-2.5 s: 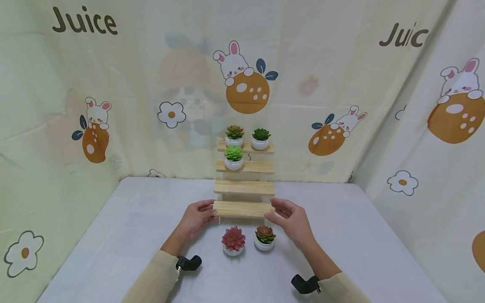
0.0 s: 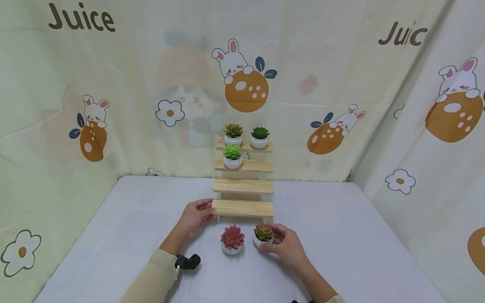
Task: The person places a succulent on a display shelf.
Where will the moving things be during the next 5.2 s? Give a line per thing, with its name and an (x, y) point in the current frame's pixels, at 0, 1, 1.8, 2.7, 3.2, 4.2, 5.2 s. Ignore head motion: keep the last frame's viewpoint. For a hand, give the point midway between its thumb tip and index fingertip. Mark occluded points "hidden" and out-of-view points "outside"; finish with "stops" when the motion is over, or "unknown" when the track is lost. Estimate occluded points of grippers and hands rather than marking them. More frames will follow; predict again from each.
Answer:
brown-green succulent in white pot: (263, 236) (261, 229) (258, 217) (257, 201) (258, 191) (259, 171) (259, 158)
right hand: (269, 233) (267, 226) (265, 215) (264, 200) (265, 189) (267, 170) (267, 158)

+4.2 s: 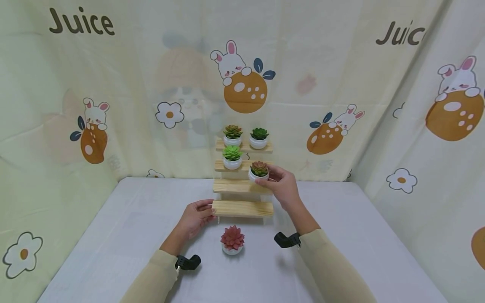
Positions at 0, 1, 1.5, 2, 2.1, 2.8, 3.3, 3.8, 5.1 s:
brown-green succulent in white pot: (258, 172) (258, 159) stops
right hand: (266, 171) (266, 159) (267, 158) (266, 159) (266, 159) (274, 171) (263, 202) (249, 226) (239, 241)

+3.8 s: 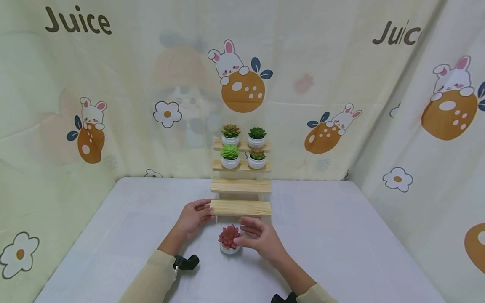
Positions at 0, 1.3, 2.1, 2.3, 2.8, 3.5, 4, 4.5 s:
red succulent in white pot: (230, 239) (231, 240) (230, 239) (230, 238) (231, 233) (232, 220) (231, 213) (230, 202)
right hand: (247, 225) (237, 240) (236, 239) (235, 238) (237, 232) (237, 220) (237, 212) (238, 201)

